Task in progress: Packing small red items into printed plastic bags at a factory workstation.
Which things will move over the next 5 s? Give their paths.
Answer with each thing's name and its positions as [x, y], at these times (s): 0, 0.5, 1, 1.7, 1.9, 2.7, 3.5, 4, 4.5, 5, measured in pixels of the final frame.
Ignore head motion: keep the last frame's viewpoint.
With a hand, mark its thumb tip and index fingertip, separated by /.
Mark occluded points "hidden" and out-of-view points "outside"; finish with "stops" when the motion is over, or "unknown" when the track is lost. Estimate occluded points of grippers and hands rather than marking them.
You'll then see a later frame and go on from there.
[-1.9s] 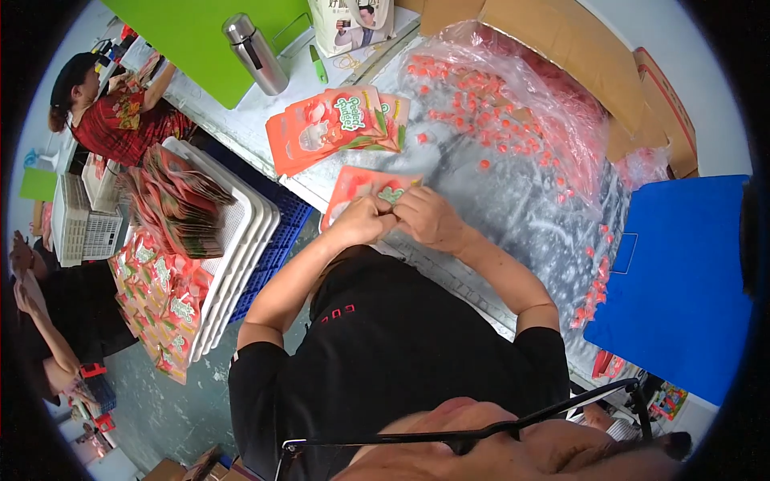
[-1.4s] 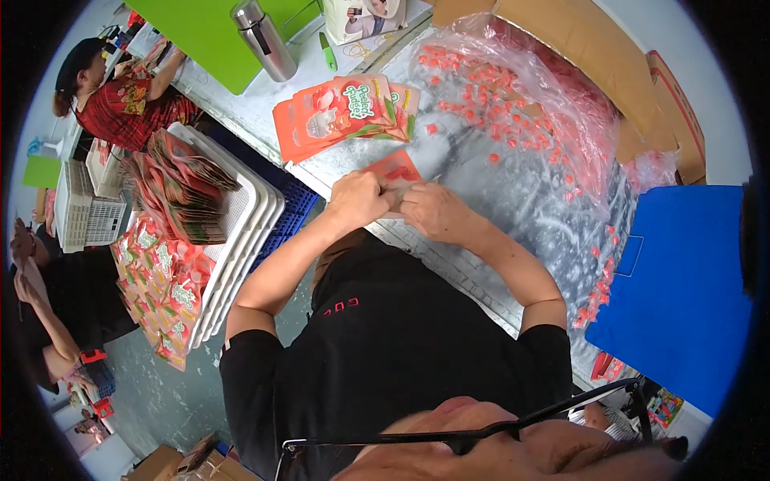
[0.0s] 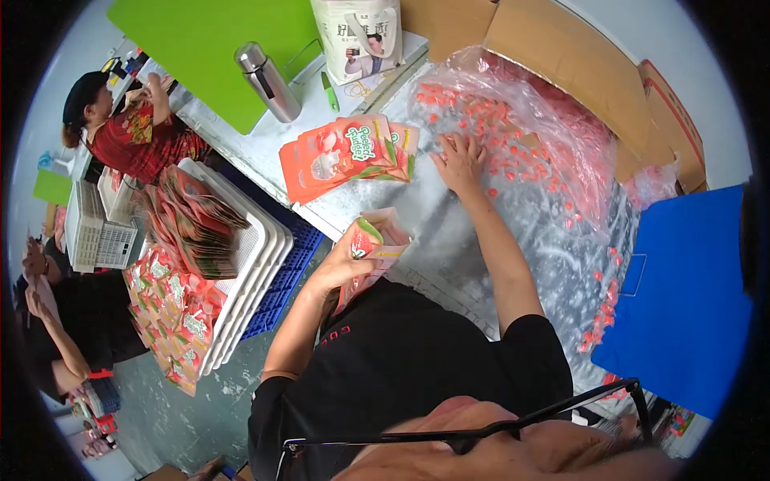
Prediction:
red printed candy pouch: [372, 250] [368, 251] [346, 242] [341, 241] [345, 239] [367, 235] [397, 225] [385, 221] [366, 225] [365, 222]
handful of red wrapped candies: hidden [441, 213] [441, 213] [441, 213] [441, 213] [429, 223] [412, 207] hidden hidden hidden
handful of red wrapped candies: hidden hidden hidden hidden hidden hidden hidden [472, 177] [465, 204] [465, 204]
left hand: [374, 266]/[379, 220] [371, 264]/[374, 220] [352, 257]/[348, 222] [345, 256]/[342, 218] [345, 257]/[343, 214] [367, 253]/[361, 207] [399, 243]/[389, 200] [388, 242]/[376, 200] [374, 243]/[357, 203] [374, 240]/[355, 201]
right hand: [433, 159]/[440, 136] [494, 202]/[503, 182] [499, 226]/[507, 202] [504, 229]/[506, 211] [470, 205]/[477, 185] [421, 220]/[419, 214] [409, 199]/[400, 195] [460, 182]/[469, 162] [508, 216]/[513, 201] [496, 209]/[499, 195]

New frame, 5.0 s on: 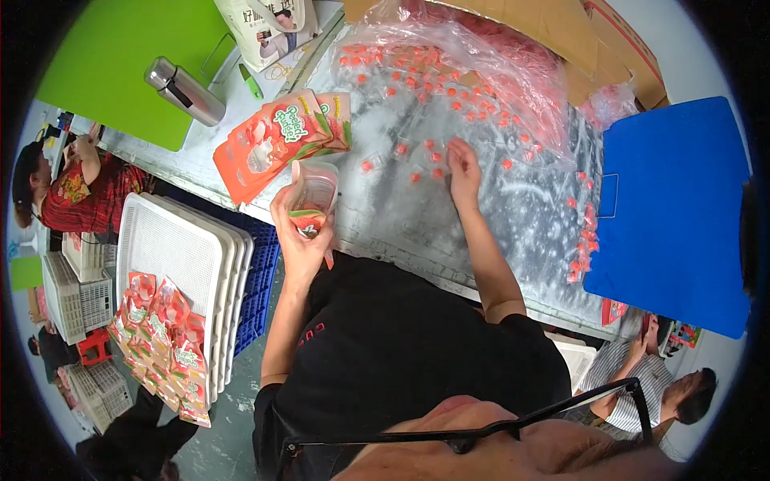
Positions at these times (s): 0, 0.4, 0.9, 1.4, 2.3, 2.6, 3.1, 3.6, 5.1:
red printed candy pouch: [313, 204] [313, 206] [309, 204] [308, 204] [348, 193] [357, 190] [337, 188] [321, 181] [310, 210]
handful of red wrapped candies: [419, 160] [419, 160] [419, 160] [388, 160] [375, 163] [372, 169] hidden hidden hidden
left hand: [328, 221]/[297, 186] [329, 220]/[297, 188] [326, 219]/[294, 188] [327, 220]/[292, 189] [368, 216]/[332, 173] [368, 212]/[338, 168] [368, 200]/[316, 159] [357, 201]/[303, 161] [328, 225]/[293, 192]
right hand: [450, 157]/[450, 142] [439, 155]/[438, 137] [454, 154]/[456, 139] [376, 181]/[373, 148] [379, 156]/[373, 145] [370, 152]/[363, 143] [406, 77]/[415, 60] [396, 127]/[395, 106] [408, 163]/[406, 140]

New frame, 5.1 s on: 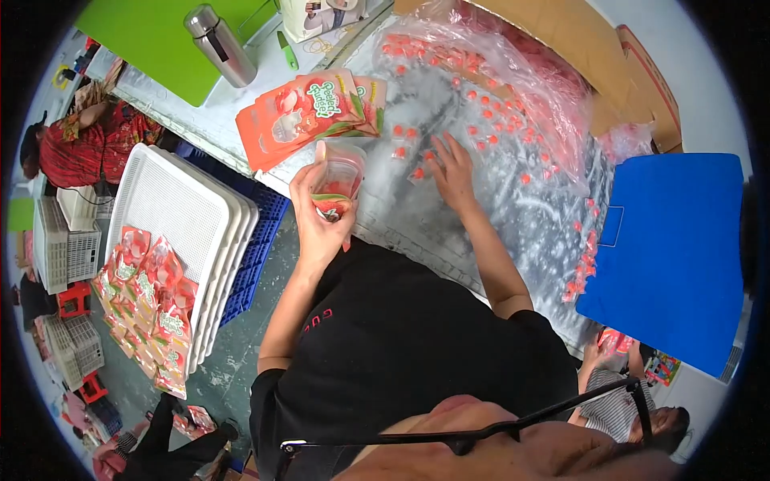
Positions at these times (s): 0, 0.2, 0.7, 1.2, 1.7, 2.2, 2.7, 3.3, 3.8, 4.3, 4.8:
red printed candy pouch: [337, 186] [333, 187] [337, 188] [362, 188] [383, 175] [353, 169] [362, 201] [353, 201] [361, 204] [356, 210] [363, 207]
left hand: [351, 205]/[323, 165] [347, 206]/[318, 166] [351, 205]/[325, 162] [375, 208]/[346, 160] [399, 199]/[365, 148] [381, 188]/[331, 154] [375, 216]/[381, 172] [356, 198]/[353, 187] [336, 185]/[345, 179] [338, 190]/[341, 177] [356, 223]/[368, 213]
right hand: [433, 161]/[436, 139] [421, 150]/[424, 127] [393, 170]/[402, 133] [408, 151]/[414, 150] [433, 128]/[420, 124] [363, 182]/[358, 153] [383, 207]/[380, 201] [377, 181]/[369, 152] [383, 174]/[386, 172] [372, 181]/[369, 175] [378, 183]/[371, 177]

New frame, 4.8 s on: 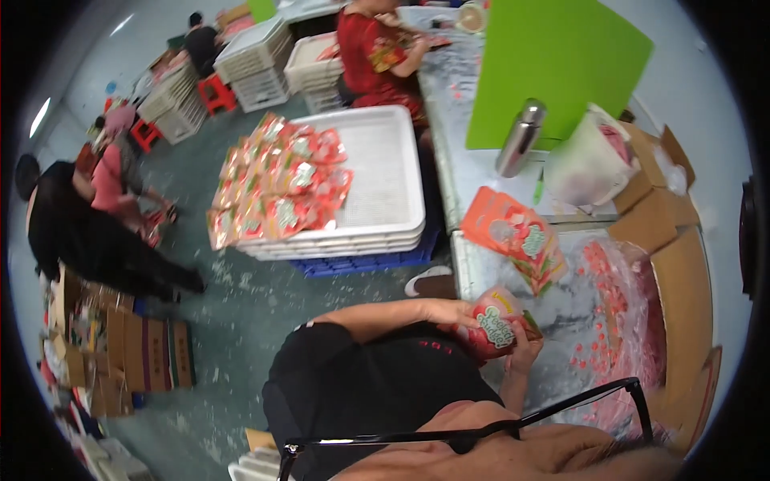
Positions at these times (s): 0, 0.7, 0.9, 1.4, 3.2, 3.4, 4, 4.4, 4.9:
red printed candy pouch: [491, 326] [473, 305] [465, 281] [321, 132] [306, 133] stops
red printed candy pouch: [521, 236] [521, 236] [521, 236] [521, 236] [514, 229] [513, 230] [514, 255] [509, 270] [503, 280]
left hand: [478, 329]/[486, 332] [482, 275]/[489, 293] [460, 246]/[470, 259] [307, 132]/[287, 138] [532, 263]/[528, 250] [548, 256]/[537, 255] [539, 274]/[528, 268] [534, 284]/[526, 284] [528, 300]/[523, 295]
right hand: [514, 323]/[515, 316] [519, 298]/[517, 292] [519, 276]/[515, 269] [505, 296]/[501, 296] [544, 258]/[553, 249] [547, 253]/[555, 257] [537, 276]/[542, 261] [526, 299]/[528, 294] [492, 319]/[497, 298]

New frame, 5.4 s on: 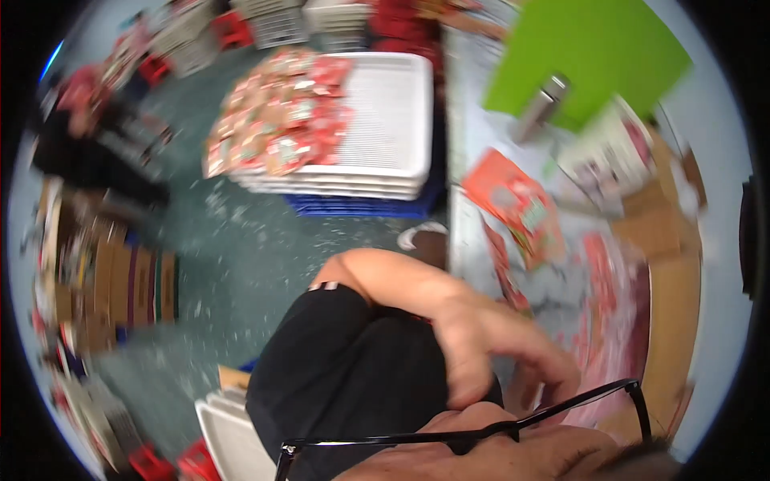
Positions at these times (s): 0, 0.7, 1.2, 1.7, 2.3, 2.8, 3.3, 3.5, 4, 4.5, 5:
red printed candy pouch: [503, 271] [498, 308] [493, 330] [495, 304] [486, 288] [487, 289] [489, 290] [489, 290] [506, 294] [507, 280] [503, 288]
handful of red wrapped candies: hidden hidden hidden [573, 349] [530, 351] [523, 347] [525, 350] [525, 350] [513, 338] [514, 315] [526, 303]
left hand: [445, 422]/[545, 424] [501, 449]/outside [467, 347]/[515, 343] [486, 309]/[513, 298] [481, 292]/[505, 277] [479, 297]/[504, 282] [481, 296]/[504, 282] [479, 295]/[505, 282] [485, 294]/[523, 286] [489, 287]/[526, 270] [488, 316]/[528, 290]
right hand: [507, 305]/[508, 300] [480, 332]/[491, 309] [481, 344]/[474, 346] [559, 323]/[578, 326] [546, 374]/[556, 363] [533, 354]/[547, 346] [512, 384]/[539, 386] [516, 375]/[543, 376] [505, 334]/[519, 329] [510, 308]/[518, 306] [531, 297]/[531, 296]

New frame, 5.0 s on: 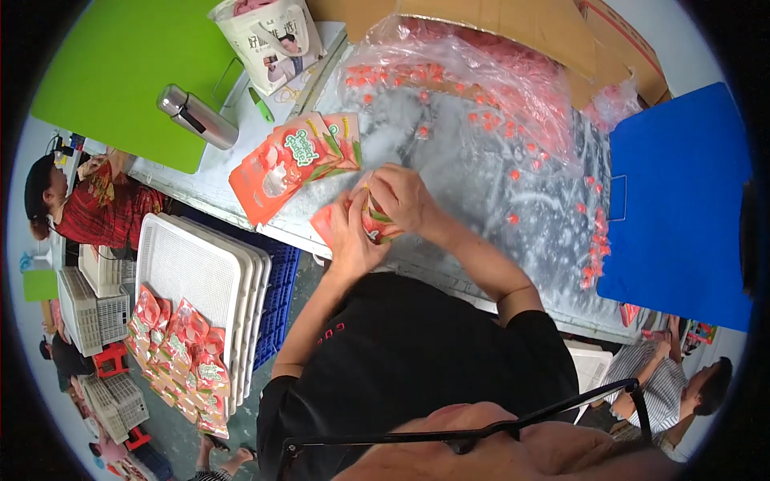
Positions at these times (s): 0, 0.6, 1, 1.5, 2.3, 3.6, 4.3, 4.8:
red printed candy pouch: [359, 216] [339, 199] [350, 210] [340, 224] hidden [354, 216] [370, 214] [373, 215]
handful of red wrapped candies: hidden [374, 88] [390, 120] [416, 160] [416, 160] [393, 187] hidden hidden
left hand: [388, 235]/[366, 190] [360, 219]/[318, 186] [365, 231]/[333, 191] [355, 245]/[326, 205] unknown
right hand: [371, 192]/[373, 189] [358, 101]/[361, 85] [379, 134]/[374, 116] [454, 181]/[464, 150] [438, 187]/[453, 153] [381, 184]/[383, 185] [444, 161]/[458, 139] [449, 164]/[460, 151]

